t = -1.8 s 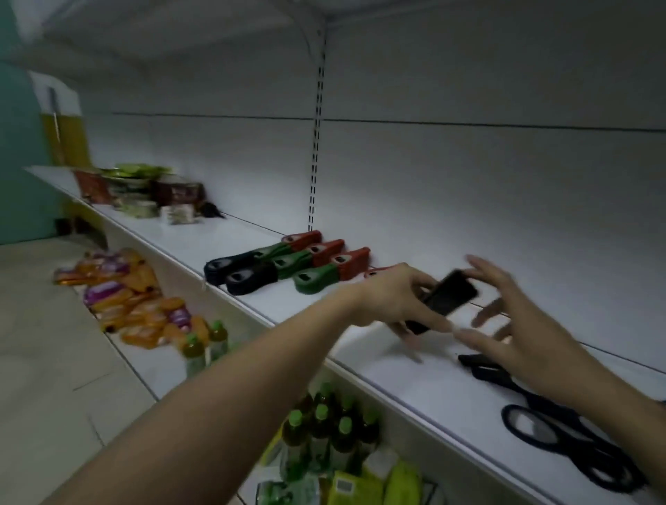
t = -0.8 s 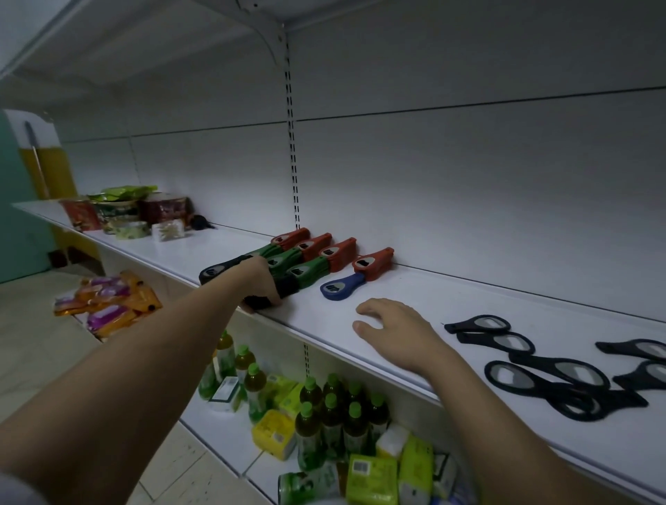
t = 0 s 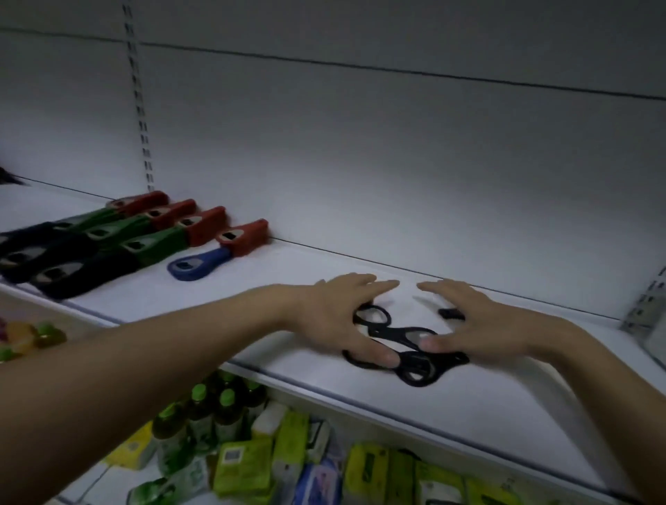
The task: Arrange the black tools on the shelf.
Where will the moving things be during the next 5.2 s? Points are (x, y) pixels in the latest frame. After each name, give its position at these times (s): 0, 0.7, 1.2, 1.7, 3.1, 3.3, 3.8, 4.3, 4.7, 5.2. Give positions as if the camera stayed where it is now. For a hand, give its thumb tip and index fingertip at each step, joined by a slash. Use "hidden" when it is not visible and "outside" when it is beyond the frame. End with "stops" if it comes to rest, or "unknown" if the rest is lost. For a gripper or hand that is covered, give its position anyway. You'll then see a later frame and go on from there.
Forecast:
black bottle opener: (368, 315) (368, 315) (368, 315) (368, 315) (368, 315) (368, 315) (368, 315) (376, 305) (429, 236) (395, 242)
black bottle opener: (475, 333) (475, 333) (475, 333) (475, 333) (459, 276) (432, 266) (405, 251) (386, 234) (396, 234) hidden
black bottle opener: (452, 313) (460, 299) (414, 263) (394, 238) (411, 244) (424, 249) (398, 237) hidden hidden hidden
black bottle opener: (377, 360) (408, 293) (411, 294) (415, 275) (414, 260) hidden hidden hidden hidden hidden
left hand: (394, 357)/(394, 280) (422, 289)/(422, 288) (427, 252)/(439, 248) (400, 221)/(408, 221) (425, 243)/(433, 253) (443, 246)/(453, 261) (412, 234)/(421, 236) (387, 212)/(400, 219) (394, 212)/(411, 221) (412, 226)/(413, 221)
right hand: (416, 341)/(408, 288) (445, 294)/(449, 291) (443, 251)/(442, 249) (432, 264)/(431, 266) (459, 237)/(457, 243) (452, 238)/(452, 237) (438, 257)/(433, 256) (389, 290)/(389, 291) (445, 233)/(437, 237) (406, 272)/(414, 275)

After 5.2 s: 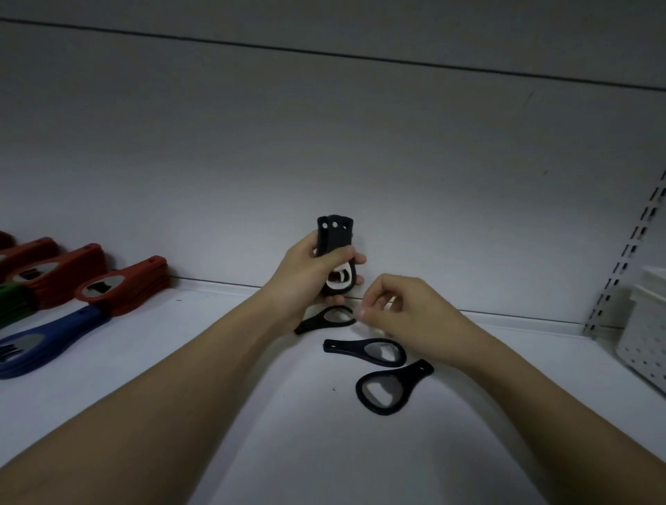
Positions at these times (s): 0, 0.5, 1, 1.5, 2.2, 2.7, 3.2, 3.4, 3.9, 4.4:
black bottle opener: (327, 319) (327, 319) (327, 319) (327, 319) (327, 319) (327, 319) (346, 336) (350, 343) (367, 282) (368, 290)
black bottle opener: (368, 351) (373, 325) (383, 278) (364, 297) hidden hidden hidden hidden hidden hidden
black bottle opener: (390, 388) (390, 388) (390, 388) (390, 388) (375, 347) (351, 271) hidden hidden hidden hidden
bunch of black bottle openers: (335, 256) (321, 266) (358, 284) (358, 287) (344, 282) (344, 267) (307, 248) (317, 255) (351, 275) (363, 285)
left hand: (353, 247)/(353, 240) (344, 253)/(346, 259) (378, 267)/(387, 269) (379, 288)/(386, 278) (372, 289)/(370, 289) (376, 270)/(375, 255) (338, 245)/(335, 235) (351, 259)/(346, 253) (378, 252)/(382, 279) (393, 317)/(398, 294)
right hand: (352, 308)/(362, 309) (350, 306)/(360, 300) (382, 262)/(384, 258) (394, 267)/(388, 261) (401, 339)/(397, 336) (387, 275)/(384, 272) (350, 339)/(344, 323) (354, 352)/(361, 337) (381, 277)/(383, 286) (377, 286)/(381, 283)

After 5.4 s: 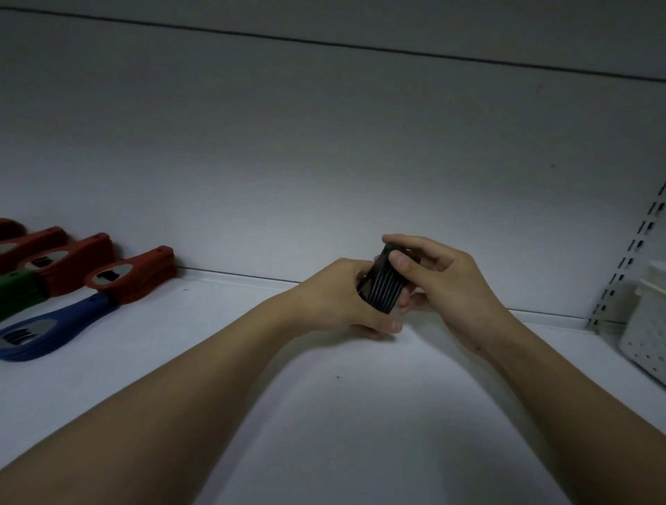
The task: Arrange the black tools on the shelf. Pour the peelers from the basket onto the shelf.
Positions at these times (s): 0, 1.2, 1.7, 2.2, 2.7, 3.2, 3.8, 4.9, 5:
bunch of black bottle openers: (384, 279) outside outside outside hidden hidden hidden hidden hidden
white plastic basket: (647, 325) (647, 325) (647, 325) (647, 325) (647, 325) (647, 325) (648, 348) (580, 315) (573, 319)
pile of pastel peelers: hidden hidden hidden hidden outside outside outside (490, 350) (482, 352)
left hand: (401, 328)/(396, 300) (23, 369)/(20, 348) outside outside (185, 259)/(142, 262) outside outside outside/(621, 341) (652, 410)/(599, 341)
right hand: (390, 256)/(383, 236) (163, 375)/(185, 333) (100, 373)/(125, 364) (95, 363)/(127, 365) (282, 329)/(285, 320) outside outside outside outside

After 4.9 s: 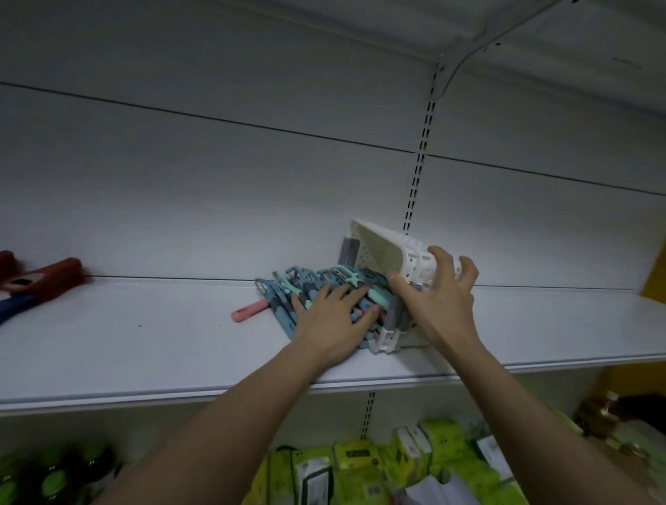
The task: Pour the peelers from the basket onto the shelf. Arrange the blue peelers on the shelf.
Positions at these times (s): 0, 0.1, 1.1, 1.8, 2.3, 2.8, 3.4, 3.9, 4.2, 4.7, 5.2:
white plastic basket: (390, 283) (384, 285) (352, 280) (354, 279) (382, 278) (453, 295) (478, 293) (465, 293) stops
pile of pastel peelers: (317, 300) (312, 301) (245, 305) (208, 307) (208, 307) (208, 307) (208, 307) (216, 304) (239, 307) (333, 302) (322, 307)
left hand: (377, 304)/(367, 281) (365, 304)/(358, 282) (318, 300)/(331, 301) (360, 313)/(352, 316) (334, 306)/(322, 298) (451, 305)/(427, 284) (417, 294)/(406, 266) (160, 271)/(139, 256) (206, 291)/(184, 278) (305, 289)/(270, 271) (226, 272)/(227, 263)
right hand: (391, 274)/(428, 247) (381, 274)/(417, 245) (345, 269)/(379, 241) (360, 269)/(390, 240) (388, 261)/(421, 243) (523, 275)/(522, 301) (468, 279)/(461, 275) (211, 289)/(231, 268) (246, 303)/(253, 287) (333, 302)/(338, 278) (315, 294)/(335, 297)

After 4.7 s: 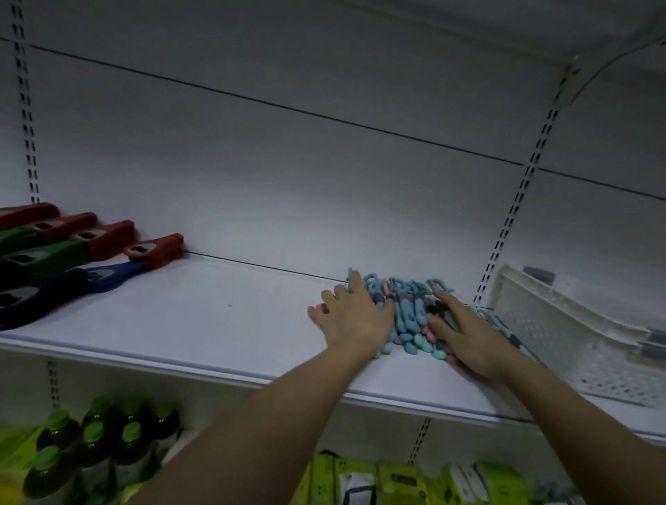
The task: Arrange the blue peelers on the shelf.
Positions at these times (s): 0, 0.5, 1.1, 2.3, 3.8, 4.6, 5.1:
pile of pastel peelers: (418, 315) (403, 318) (404, 310) stops
bunch of blue peelers: hidden hidden (307, 253) (308, 267) (316, 269) (287, 261) (224, 269)
left hand: (390, 297)/(353, 272) (311, 267)/(312, 258) (311, 253)/(327, 267) (324, 271)/(322, 282) (328, 290)/(335, 275) (310, 260)/(312, 268) (233, 278)/(221, 272)
right hand: (421, 316)/(425, 291) (398, 304)/(420, 310) (299, 266)/(306, 255) (329, 268)/(318, 266) (351, 314)/(372, 309) (312, 280)/(291, 269) (284, 289)/(270, 284)

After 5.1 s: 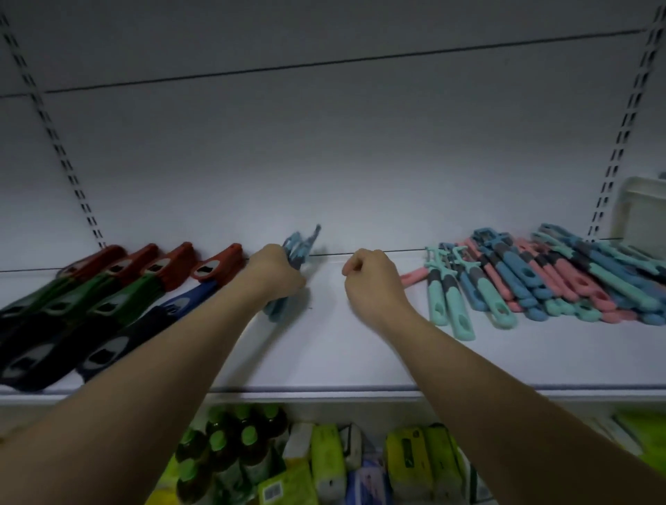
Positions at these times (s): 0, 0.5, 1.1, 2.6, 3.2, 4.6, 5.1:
bunch of blue peelers: (291, 269) (292, 285) (292, 291) (280, 286) stops
blue peeler: hidden hidden hidden hidden (461, 200) (395, 201) (408, 204)
left hand: (303, 277)/(289, 272) (303, 281)/(293, 267) (263, 290)/(286, 269) (482, 228)/(476, 222) (458, 198)/(484, 217) (398, 214)/(406, 216) (410, 221)/(417, 221)
right hand: (361, 275)/(343, 273) (362, 278)/(343, 278) (299, 311)/(284, 303) (496, 265)/(522, 267) (460, 213)/(470, 205) (444, 253)/(437, 266) (449, 258)/(441, 256)

